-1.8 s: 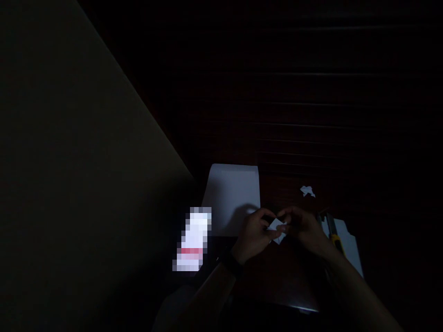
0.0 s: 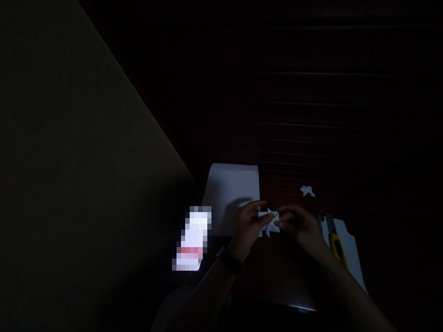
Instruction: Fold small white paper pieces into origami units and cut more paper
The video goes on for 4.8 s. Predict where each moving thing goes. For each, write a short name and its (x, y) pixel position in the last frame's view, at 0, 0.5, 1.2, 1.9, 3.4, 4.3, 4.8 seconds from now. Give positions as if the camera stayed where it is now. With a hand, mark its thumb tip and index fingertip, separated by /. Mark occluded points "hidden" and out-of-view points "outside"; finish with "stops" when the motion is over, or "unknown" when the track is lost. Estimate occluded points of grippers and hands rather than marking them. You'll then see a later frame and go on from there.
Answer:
folded white paper origami piece: (269, 222) (270, 225) (273, 210) (269, 210) (269, 214) (275, 230) (273, 231)
left hand: (274, 215)/(269, 204) (273, 214)/(269, 208) (274, 215)/(265, 202) (275, 215)/(265, 202) (272, 222)/(273, 217) (278, 242)/(280, 234) (275, 242)/(276, 237)
right hand: (278, 222)/(279, 211) (275, 226)/(277, 212) (283, 214)/(286, 204) (280, 217)/(277, 218) (282, 228)/(276, 220) (284, 243)/(280, 237) (285, 246)/(278, 240)

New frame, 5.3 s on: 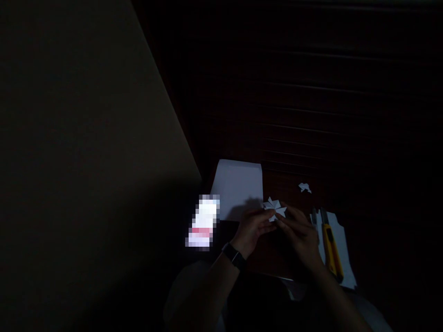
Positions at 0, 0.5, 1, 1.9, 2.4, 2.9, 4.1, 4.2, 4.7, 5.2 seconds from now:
folded white paper origami piece: (274, 209) (269, 209) (268, 205) (272, 211) (273, 211) (275, 210) (275, 216) (275, 216) (277, 220) (276, 225)
left hand: (274, 213)/(276, 210) (272, 210)/(273, 206) (271, 207)/(271, 205) (276, 211)/(275, 210) (276, 212)/(275, 211) (278, 214)/(275, 214) (276, 212)/(272, 213) (277, 213)/(272, 214) (279, 217)/(272, 218) (284, 223)/(279, 222)
right hand: (282, 224)/(277, 216) (282, 224)/(277, 218) (290, 219)/(286, 218) (281, 223)/(278, 228) (281, 224)/(277, 225) (283, 218)/(279, 221) (282, 221)/(282, 228) (281, 221)/(281, 223) (279, 225)/(280, 214) (276, 228)/(283, 218)

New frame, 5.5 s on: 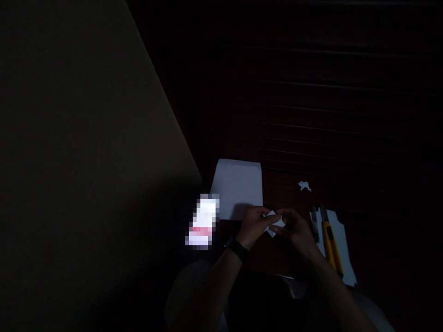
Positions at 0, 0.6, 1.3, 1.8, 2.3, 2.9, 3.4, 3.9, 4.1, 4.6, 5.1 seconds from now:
folded white paper origami piece: (274, 222) (273, 219) (277, 220) (281, 215) (279, 210) (274, 199) (278, 207) (276, 202) (275, 198) (277, 195) (276, 195)
left hand: (280, 216)/(276, 219) (276, 211)/(274, 213) (286, 215)/(281, 216) (289, 213)/(286, 215) (284, 205)/(282, 208) (274, 195)/(274, 196) (278, 202)/(279, 204) (278, 201)/(280, 199) (278, 202)/(273, 188) (277, 201)/(276, 195) (276, 203)/(275, 197)
right hand: (274, 227)/(278, 214) (278, 227)/(279, 210) (280, 223)/(280, 212) (283, 220)/(282, 206) (281, 213)/(278, 198) (280, 203)/(279, 190) (285, 201)/(282, 205) (283, 202)/(281, 201) (284, 199)/(280, 197) (284, 202)/(280, 194) (284, 203)/(281, 193)

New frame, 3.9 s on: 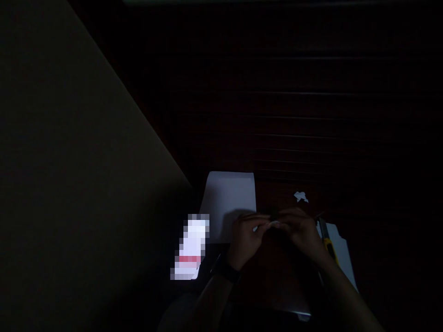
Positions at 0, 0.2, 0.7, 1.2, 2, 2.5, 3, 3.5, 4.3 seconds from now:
folded white paper origami piece: (270, 225) (268, 220) stops
left hand: (271, 225)/(274, 222) (272, 226)/(265, 208) (270, 226)/(269, 216) (269, 228)/(268, 219) (272, 233)/(272, 228) (273, 234)/(270, 229) (272, 233)/(269, 231) (272, 231)/(268, 228) (270, 228)/(259, 228)
right hand: (277, 224)/(275, 223) (279, 221)/(273, 217) (279, 224)/(273, 215) (278, 225)/(275, 214) (279, 232)/(277, 226) (277, 234)/(276, 228) (278, 233)/(276, 229) (276, 231)/(278, 230) (276, 231)/(283, 219)

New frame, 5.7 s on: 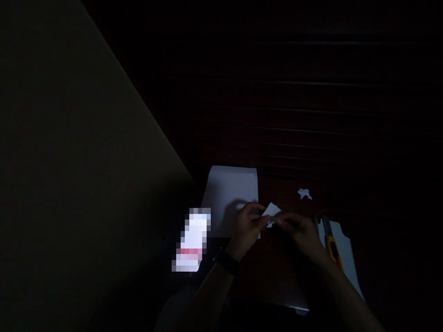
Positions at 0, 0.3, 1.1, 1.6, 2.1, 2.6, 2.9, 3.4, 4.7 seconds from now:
left hand: (271, 216)/(266, 209) (270, 217)/(265, 210) (275, 224)/(268, 207) (277, 233)/(269, 208) (278, 231)/(270, 207) (272, 219)/(270, 217) (269, 215)/(268, 212) (270, 216)/(268, 208) (270, 216)/(270, 216)
right hand: (278, 220)/(274, 222) (277, 220)/(271, 223) (279, 219)/(288, 218) (279, 224)/(287, 224) (281, 223)/(289, 223) (277, 226)/(283, 218) (275, 221)/(276, 218) (277, 220)/(277, 223) (277, 220)/(279, 219)

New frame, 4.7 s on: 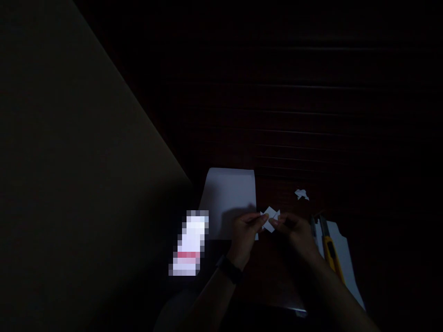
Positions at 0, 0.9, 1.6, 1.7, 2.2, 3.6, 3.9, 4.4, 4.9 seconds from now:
folded white paper origami piece: (270, 219) (267, 215) (271, 216) (272, 216) (269, 219) (274, 226) (277, 222) (274, 223) (271, 220)
left hand: (267, 217)/(267, 217) (262, 214)/(262, 214) (280, 228)/(276, 217) (278, 226)/(275, 219) (272, 222)/(268, 211) unknown
right hand: (274, 221)/(276, 220) (273, 223)/(273, 215) (278, 220)/(280, 220) (279, 220)/(281, 220) (276, 224)/(277, 225) (273, 226)/(273, 221) (278, 220)/(279, 216) (282, 214)/(278, 213) (286, 213)/(282, 204)

